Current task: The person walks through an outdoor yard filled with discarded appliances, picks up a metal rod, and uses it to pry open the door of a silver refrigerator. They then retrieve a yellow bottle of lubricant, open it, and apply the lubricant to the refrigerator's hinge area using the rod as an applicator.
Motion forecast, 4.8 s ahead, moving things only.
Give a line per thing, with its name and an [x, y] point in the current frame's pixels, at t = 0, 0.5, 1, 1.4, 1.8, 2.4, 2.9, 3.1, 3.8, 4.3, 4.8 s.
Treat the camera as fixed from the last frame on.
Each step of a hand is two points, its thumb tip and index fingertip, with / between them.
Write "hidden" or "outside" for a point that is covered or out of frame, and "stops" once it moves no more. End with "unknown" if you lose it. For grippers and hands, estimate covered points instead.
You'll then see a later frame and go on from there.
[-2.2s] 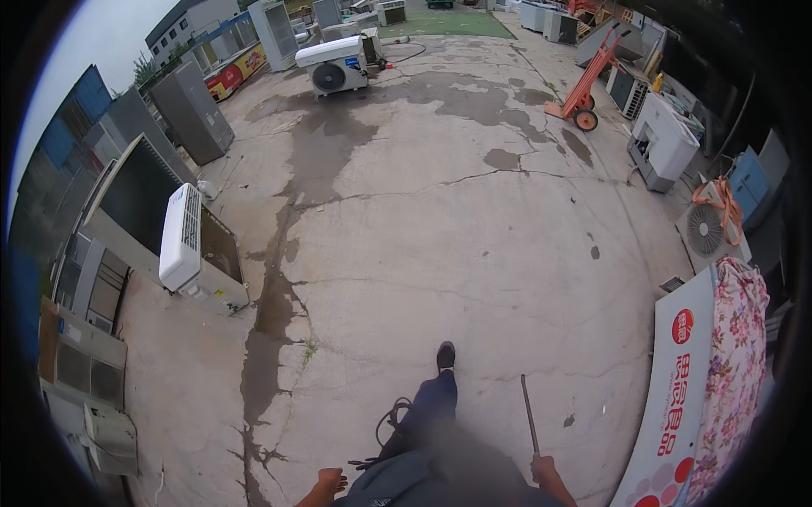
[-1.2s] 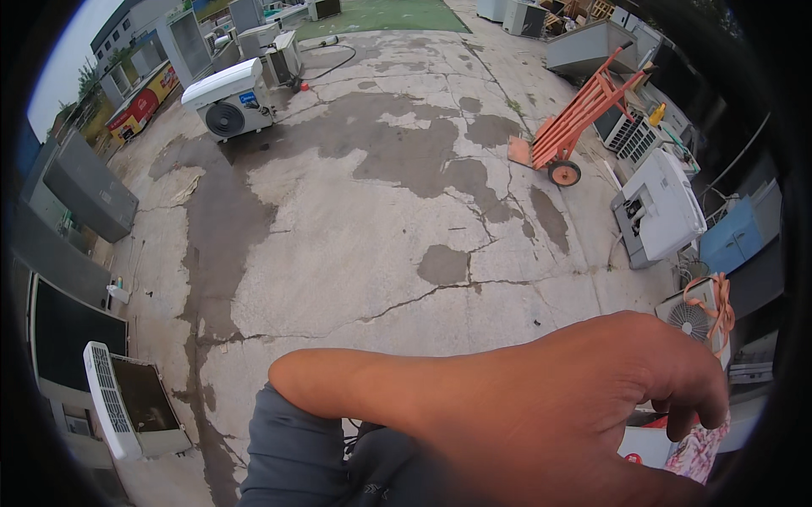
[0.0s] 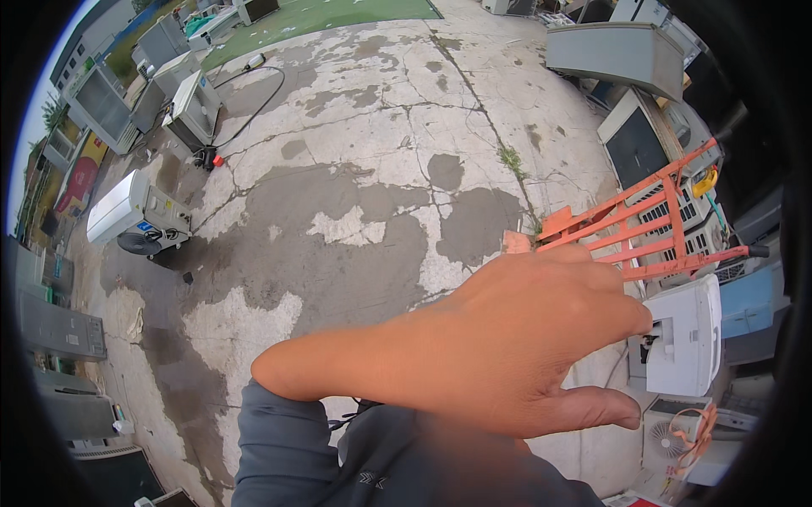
long metal pry rod: hidden hidden hidden [538, 101] [551, 65] [559, 34] [557, 24] [558, 22] [553, 9] [553, 5] [555, 2]
left hand: [583, 412]/[607, 338] [412, 133]/[402, 137] [385, 139]/[381, 148] [413, 110]/[411, 119] [448, 30]/[445, 34] [452, 30]/[448, 35] [477, 14]/[475, 17] [494, 11]/[492, 14] [523, 20]/[521, 22] [533, 21]/[532, 24] [542, 21]/[541, 24]
right hand: [502, 412]/[500, 425] [507, 279]/[504, 289] [519, 187]/[518, 195] [539, 111]/[535, 115] [548, 68]/[545, 73] [557, 35]/[553, 35] [554, 22]/[549, 22] [553, 17]/[548, 16] [547, 1]/outside outside outside

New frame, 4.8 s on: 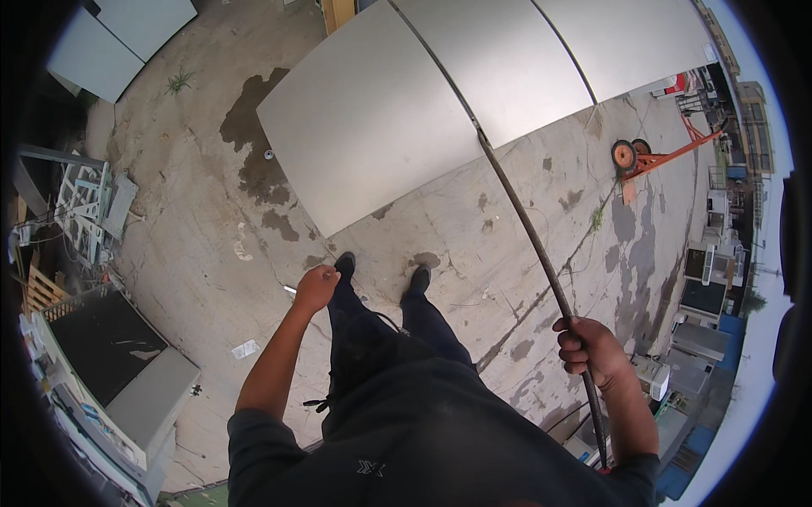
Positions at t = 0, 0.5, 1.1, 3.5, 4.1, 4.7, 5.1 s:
long metal pry rod: [549, 273] [558, 284] [709, 122] [587, 302] [604, 165] [622, 159] [602, 147]
left hand: [337, 274]/[333, 271] [461, 307]/[467, 259] [777, 311]/[776, 243] unknown
right hand: [572, 318]/[557, 328] [593, 343]/[576, 311] [603, 121]/[572, 112] [464, 363]/[457, 364] [467, 370]/[460, 370] stops

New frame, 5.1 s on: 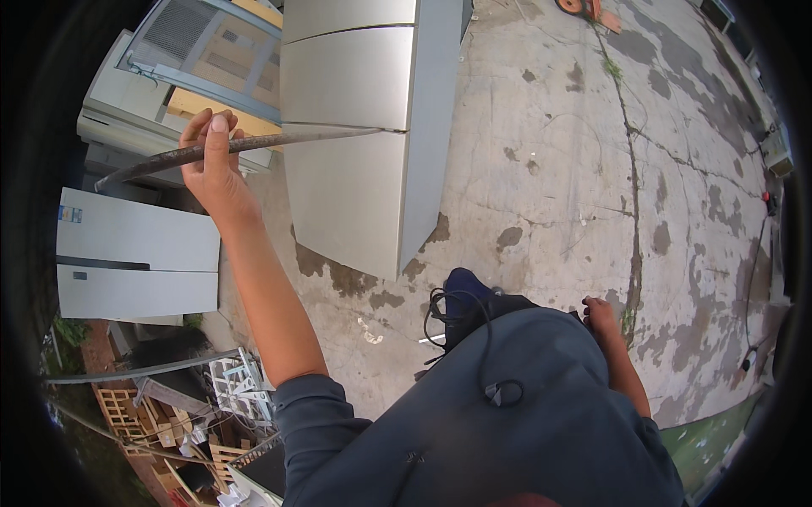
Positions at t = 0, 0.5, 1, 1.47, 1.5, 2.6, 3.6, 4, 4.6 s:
long metal pry rod: [251, 143] [266, 132] [339, 187] [379, 161] [382, 160] [471, 171] hidden hidden hidden
left hand: [208, 120]/[212, 116] [218, 112]/[243, 130] [337, 148]/[344, 147] [355, 132]/[384, 154] [357, 128]/[383, 153] [507, 192]/[493, 177] [518, 209]/[519, 218] [467, 95]/[466, 102] [533, 43]/[533, 49]
right hand: [587, 298]/[582, 303] [586, 252]/[581, 258] [611, 166]/[608, 173] [593, 142]/[594, 152] [593, 137]/[595, 147] [583, 54]/[586, 59] [613, 86]/[616, 93] [628, 114]/[630, 120] [625, 40]/[626, 46]

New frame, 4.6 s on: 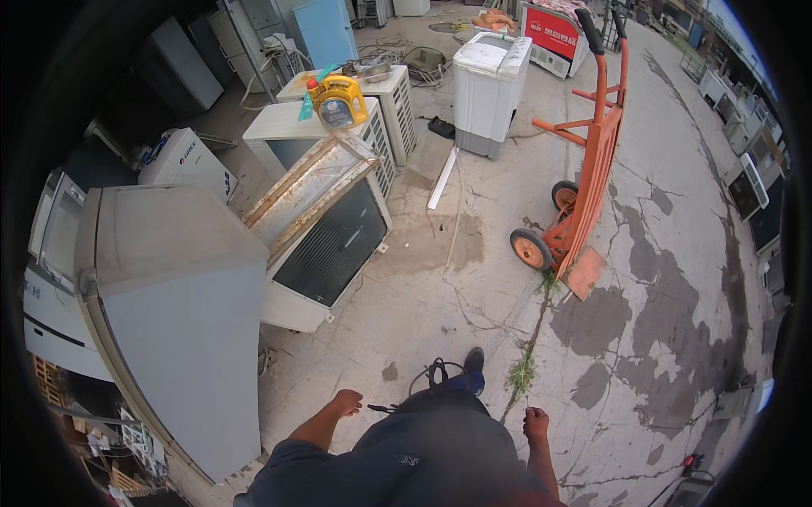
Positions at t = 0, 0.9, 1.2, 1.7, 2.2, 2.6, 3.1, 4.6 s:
yellow lubricant bottle: [339, 103] [339, 103] [336, 112] [355, 90] [405, 101] [384, 274] [413, 484] outside
red bottle cap: [312, 84] [312, 84] [312, 84] [324, 66] [400, 63] [395, 213] [369, 427] outside
left hand: [362, 396]/[363, 399] [362, 119]/[352, 115] [346, 93]/[327, 94] [351, 76]/[347, 74] [393, 94]/[377, 85] [408, 258]/[383, 237] [417, 468]/[384, 467] outside
right hand: [527, 406]/[524, 411] [545, 271]/[545, 281] [548, 232]/[547, 242] [517, 271]/[518, 282] [470, 120]/[470, 125] [401, 222]/[400, 216] [382, 415]/[358, 428] outside

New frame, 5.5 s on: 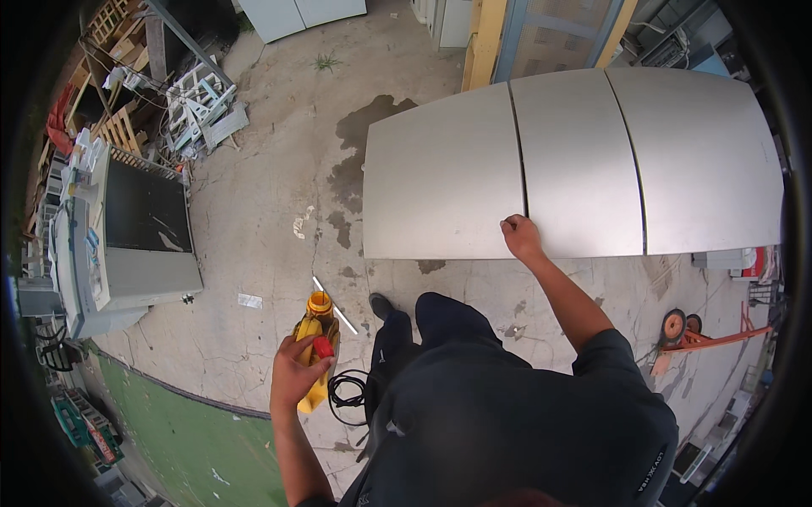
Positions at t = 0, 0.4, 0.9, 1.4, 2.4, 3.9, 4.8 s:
long metal pry rod: hidden hidden hidden [430, 397] [430, 397] [472, 480] [619, 344]
yellow lubricant bottle: [313, 352] [281, 295] [272, 271] [291, 210] [388, 340] [332, 306] [257, 241]
red bottle cap: [322, 346] [285, 293] [263, 267] [287, 227] [370, 346] [333, 306] [264, 236]
left hand: [332, 363]/[314, 339] [292, 308]/[283, 287] [269, 281]/[264, 261] [283, 239]/[291, 218] [357, 350]/[382, 344] [324, 320]/[338, 297] [260, 251]/[266, 228]
right hand: [502, 222]/[506, 223] [508, 125]/[519, 107] [507, 99]/[522, 89] [392, 330]/[399, 331] [375, 406]/[375, 409] [498, 494]/[476, 490] [625, 294]/[592, 305]

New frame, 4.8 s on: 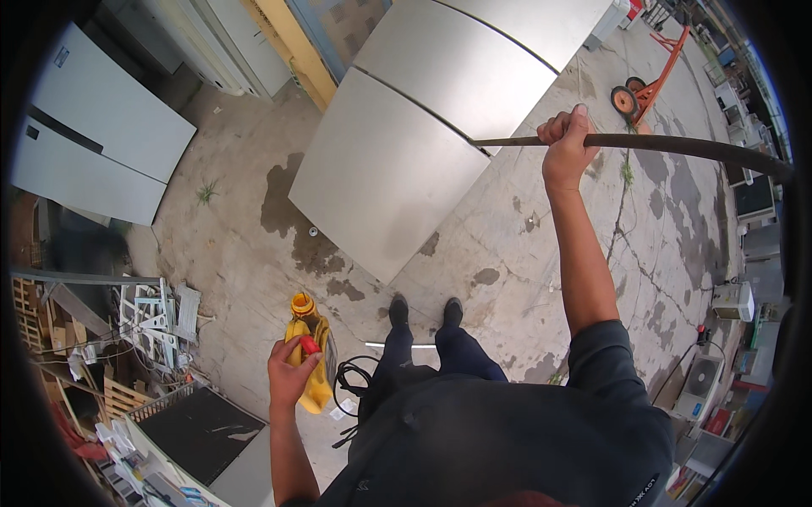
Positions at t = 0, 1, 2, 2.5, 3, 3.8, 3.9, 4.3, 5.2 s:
long metal pry rod: [609, 141] [392, 69] [388, 39] [392, 55] [377, 79] stops
yellow lubricant bottle: [310, 355] [425, 25] [560, 208] [555, 238] [468, 203] [452, 209] [451, 209] [438, 201] [449, 204]
red bottle cap: [310, 346] outside [584, 216] [578, 235] [502, 203] [461, 221] [460, 221] [457, 225] [448, 219]
thin dark applicator wire: hidden hidden hidden hidden [536, 233] [484, 239] [484, 240] [460, 235] [460, 223]
left hand: [319, 358]/[304, 339] [457, 9]/outside [577, 198]/[624, 192] [556, 237]/[588, 225] [503, 213]/[496, 201] [457, 228]/[456, 215] [455, 228]/[455, 214] [455, 236]/[448, 212] [445, 236]/[442, 212]
right hand: [579, 105]/[569, 135] [442, 134]/[468, 111] [423, 144]/[464, 118] [418, 146]/[463, 123] [477, 255]/[486, 250] [496, 245]/[492, 245] [496, 247]/[492, 247] [466, 238]/[462, 244] [472, 231]/[467, 235]

